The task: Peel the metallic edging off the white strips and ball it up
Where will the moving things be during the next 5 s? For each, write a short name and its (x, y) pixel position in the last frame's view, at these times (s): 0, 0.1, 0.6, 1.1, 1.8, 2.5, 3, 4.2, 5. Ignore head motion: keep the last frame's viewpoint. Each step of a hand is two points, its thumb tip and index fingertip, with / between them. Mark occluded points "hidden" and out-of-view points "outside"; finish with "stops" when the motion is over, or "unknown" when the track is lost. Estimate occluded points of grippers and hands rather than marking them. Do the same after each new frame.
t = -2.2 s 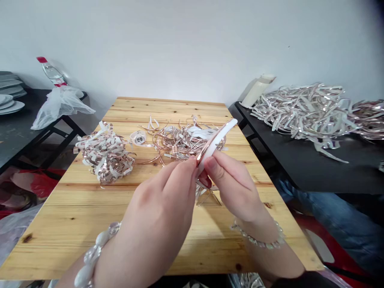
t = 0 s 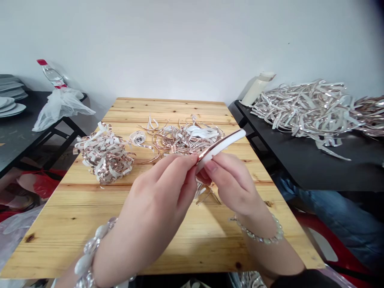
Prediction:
bunch of white strips with rose-gold edging: (218, 147) (216, 146) (207, 146) (209, 149) (213, 145) (212, 144) (209, 144) (212, 144) (208, 145)
left hand: (192, 172)/(201, 163) (193, 174)/(200, 170) (182, 178)/(194, 177) (187, 174)/(200, 172) (189, 178)/(194, 186) (191, 174)/(199, 169) (184, 176)/(193, 179) (193, 174)/(198, 169) (186, 172)/(194, 173)
right hand: (204, 161)/(209, 182) (202, 161)/(209, 184) (197, 165)/(204, 186) (200, 167)/(209, 192) (197, 165)/(210, 188) (198, 163)/(206, 186) (196, 164)/(207, 184) (198, 163)/(211, 186) (195, 165)/(208, 187)

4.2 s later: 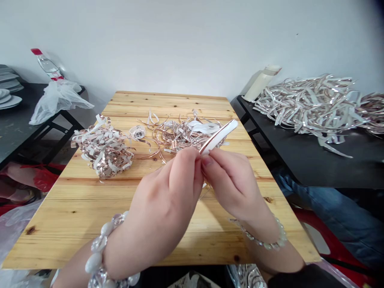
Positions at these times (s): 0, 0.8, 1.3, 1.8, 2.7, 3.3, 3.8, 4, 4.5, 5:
bunch of white strips with rose-gold edging: (217, 138) (212, 138) (211, 148) (209, 154) (207, 146) (207, 154) (210, 149) (211, 149) (210, 149) (213, 147)
left hand: (195, 168)/(200, 164) (188, 166)/(196, 167) (154, 138)/(161, 134) unknown
right hand: (201, 157)/(214, 181) (198, 159)/(211, 182) (205, 155)/(221, 183) (208, 158)/(221, 187) (193, 166)/(203, 183) (194, 172)/(200, 195) (197, 169)/(210, 189) (195, 171)/(207, 190) (193, 172)/(207, 189) (198, 168)/(207, 192)

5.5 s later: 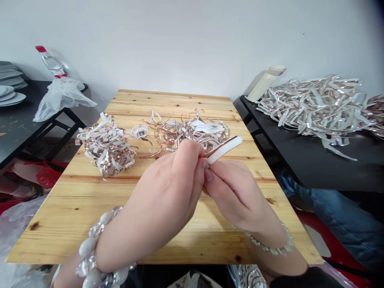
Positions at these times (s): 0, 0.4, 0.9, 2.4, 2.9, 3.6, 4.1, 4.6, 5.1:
bunch of white strips with rose-gold edging: (221, 150) (212, 157) (209, 149) (258, 153) (252, 144) (251, 146) (257, 140) (255, 143) (260, 144)
curved white strip with metallic edging: hidden hidden hidden (194, 127) (191, 133) (217, 147) (249, 118) (253, 119) (261, 120)
left hand: (200, 162)/(202, 169) (180, 150)/(192, 154) (116, 128)/(107, 147) (180, 135)/(178, 124) (174, 131)/(177, 138) (201, 146)/(203, 163) (198, 154)/(199, 171) (195, 162)/(198, 174) (201, 161)/(204, 173)
right hand: (199, 171)/(219, 192) (203, 167)/(221, 194) (220, 129)/(234, 144) (200, 134)/(200, 124) (207, 127)/(202, 128) (201, 131)/(204, 149) (213, 125)/(215, 150) (208, 129)/(207, 162) (211, 129)/(205, 164)

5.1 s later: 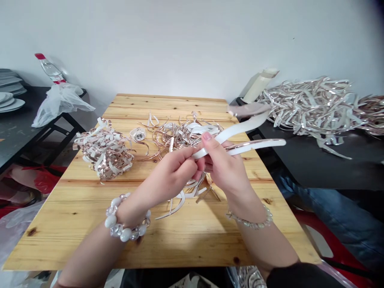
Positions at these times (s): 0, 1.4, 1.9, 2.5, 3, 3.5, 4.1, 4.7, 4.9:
bunch of white strips with rose-gold edging: (249, 146) (254, 160) (262, 163) (259, 179) (253, 170) (253, 170) (238, 160) (212, 178) (216, 184)
curved white strip with metallic edging: (250, 123) (244, 171) (174, 184) (199, 147) (194, 158) (193, 158) (198, 147) (201, 147) (211, 153)
left hand: (195, 163)/(198, 175) (185, 137)/(186, 138) (195, 147)/(189, 149) (199, 150)/(203, 135) (197, 146)/(198, 143) (193, 147)/(195, 145) (176, 133)/(184, 137) (187, 136)/(199, 142) (186, 137)/(200, 143)
right hand: (203, 132)/(199, 167) (191, 142)/(194, 155) (194, 146)/(192, 144) (205, 136)/(202, 141) (197, 138)/(195, 143) (195, 141)/(195, 147) (222, 142)/(218, 153) (236, 136)/(236, 146) (262, 145)/(259, 149)

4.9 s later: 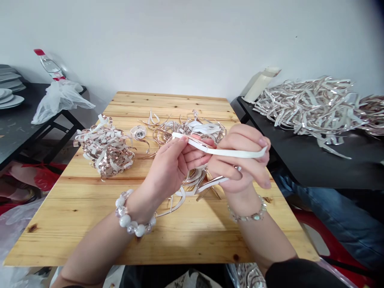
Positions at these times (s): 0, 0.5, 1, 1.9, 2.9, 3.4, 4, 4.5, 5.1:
bunch of white strips with rose-gold edging: (218, 181) (223, 180) (247, 155) (259, 153) (229, 158) (239, 154) (241, 153) (242, 153) (262, 153)
curved white strip with metallic edging: (213, 150) (211, 153) (170, 133) (180, 130) (195, 144) (197, 143) (192, 133) (192, 129) (171, 133)
left hand: (188, 134)/(202, 140) (208, 148)/(220, 150) (178, 127)/(197, 129) (191, 134)/(206, 138) (165, 118)/(184, 124) (199, 142)/(203, 141) (182, 133)/(189, 128) (171, 127)/(175, 123) (181, 132)/(191, 129)
right hand: (265, 142)/(262, 147) (277, 133)/(266, 143) (320, 108)/(313, 130) (198, 142)/(196, 149) (245, 127)/(242, 143) (255, 122)/(248, 140) (269, 116)/(264, 134) (272, 116)/(270, 133) (211, 149)/(206, 128)

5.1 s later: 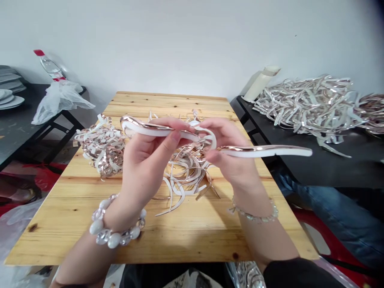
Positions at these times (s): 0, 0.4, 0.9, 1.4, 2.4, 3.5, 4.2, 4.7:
bunch of white strips with rose-gold edging: (259, 151) (256, 152) (276, 168) (260, 162) (249, 154) (239, 139) (232, 136) (242, 130)
curved white strip with metallic edging: (169, 132) (170, 132) (167, 128) (156, 112) (180, 154) (202, 165) (206, 162) (228, 133)
left hand: (179, 131)/(189, 127) (178, 130)/(186, 128) (184, 129)/(187, 133) (180, 127)/(182, 139) (200, 140)/(208, 145) (109, 123)/(117, 106) (132, 120)/(132, 111) (186, 147)/(188, 149)
right hand: (209, 147)/(204, 127) (197, 140)/(199, 138) (201, 143)/(195, 149) (190, 155)/(186, 156) (192, 140)/(198, 143) (199, 136)/(199, 135) (196, 134)/(196, 139) (214, 125)/(209, 126)

